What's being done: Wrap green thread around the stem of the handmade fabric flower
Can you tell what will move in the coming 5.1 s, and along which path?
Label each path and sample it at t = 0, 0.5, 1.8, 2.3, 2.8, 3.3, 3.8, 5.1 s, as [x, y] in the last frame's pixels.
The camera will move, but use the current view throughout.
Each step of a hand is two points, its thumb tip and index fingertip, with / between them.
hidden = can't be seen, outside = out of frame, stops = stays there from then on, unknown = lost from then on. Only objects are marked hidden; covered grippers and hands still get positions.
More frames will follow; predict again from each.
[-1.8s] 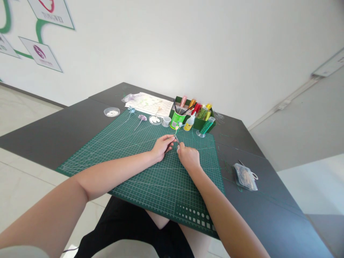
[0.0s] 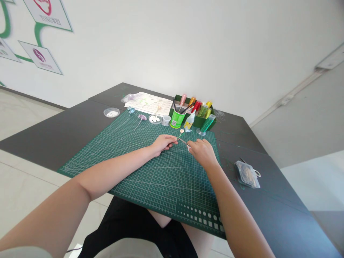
fabric flower sprig with peach and blue blossoms: [181, 134] [180, 133] [182, 134] [190, 148] [195, 161] [196, 161] [197, 164] [196, 166]
small white-handled scissors: [187, 145] [196, 145] hidden [196, 150] stops
left hand: [178, 139]/[179, 140] [177, 139]/[178, 140] [180, 140]/[181, 140] [184, 151]/[184, 153] [185, 161]/[187, 162] [187, 163]/[187, 166] [188, 166]/[189, 167] [188, 165]/[190, 163]
right hand: [190, 146]/[189, 148] [193, 147]/[195, 146] [181, 142]/[179, 146] [196, 138]/[191, 143] [197, 138]/[191, 139] [197, 139]/[191, 140] [197, 138]/[190, 139] [195, 143]/[191, 145]

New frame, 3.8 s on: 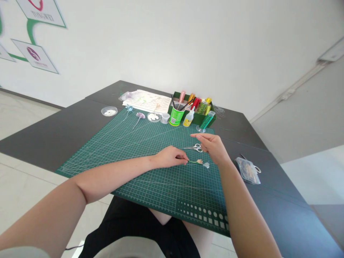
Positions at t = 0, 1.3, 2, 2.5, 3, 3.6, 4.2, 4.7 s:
fabric flower sprig with peach and blue blossoms: [196, 162] [196, 164] [195, 145] [184, 137] [193, 153] [196, 161] [196, 163] [197, 159]
left hand: [187, 164]/[188, 165] [187, 163]/[189, 161] [185, 147]/[187, 142] [178, 141]/[180, 139] [184, 155]/[187, 153] [187, 163]/[190, 163] [187, 166]/[190, 166] [188, 161]/[190, 162]
right hand: [195, 135]/[189, 137] [194, 141]/[190, 143] [190, 146]/[187, 149] [190, 156]/[188, 160] [194, 141]/[188, 141] [194, 141]/[190, 142] stops

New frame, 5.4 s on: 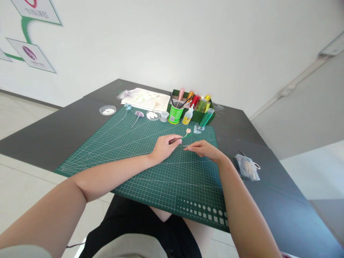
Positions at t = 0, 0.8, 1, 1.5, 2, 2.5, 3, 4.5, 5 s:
fabric flower sprig with peach and blue blossoms: [187, 134] [182, 131] [182, 132] [181, 132] [190, 148] [195, 157] [197, 158] [191, 153] [195, 158]
left hand: [181, 141]/[183, 139] [178, 138]/[181, 137] [178, 138]/[181, 136] [177, 138]/[179, 137] [182, 150]/[182, 152] [185, 158]/[186, 159] [186, 158]/[188, 158] [182, 155]/[184, 155] [185, 159]/[185, 160]
right hand: [186, 149]/[183, 151] [196, 132]/[193, 133] [183, 136]/[178, 136] [181, 143]/[178, 144] [193, 133]/[188, 134] [195, 133]/[191, 134] [192, 137]/[189, 139] [193, 147]/[188, 149] [194, 138]/[188, 139]

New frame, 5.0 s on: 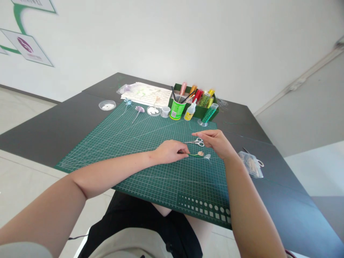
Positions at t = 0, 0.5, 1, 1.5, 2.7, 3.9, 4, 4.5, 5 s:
fabric flower sprig with peach and blue blossoms: [197, 155] [198, 156] [200, 153] [193, 137] [186, 130] stops
left hand: [187, 156]/[187, 156] [188, 157]/[188, 157] [189, 155]/[194, 150] [189, 145]/[190, 144] [184, 138]/[180, 128] [182, 137]/[187, 143] [182, 137]/[187, 143] [184, 135]/[188, 141] [182, 136]/[181, 144]
right hand: [197, 134]/[191, 135] [195, 136]/[190, 138] [193, 138]/[190, 141] [215, 124]/[217, 136] [181, 133]/[184, 138] [185, 134]/[186, 137] stops

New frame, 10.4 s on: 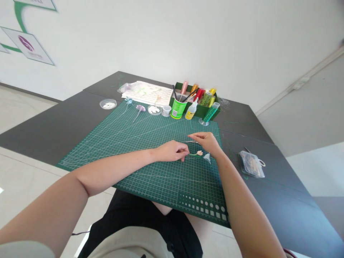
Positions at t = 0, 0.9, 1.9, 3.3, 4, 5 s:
fabric flower sprig with peach and blue blossoms: [196, 154] [197, 146] [185, 127] [196, 152] [198, 156] [193, 135]
left hand: [188, 154]/[185, 159] [187, 146]/[190, 142] [177, 129]/[179, 130] [188, 152]/[189, 156] [189, 156]/[189, 157] [187, 140]/[188, 140]
right hand: [189, 136]/[188, 137] [189, 136]/[186, 138] [193, 147]/[190, 150] [203, 126]/[196, 127] [197, 129]/[194, 130] [201, 127]/[202, 136]

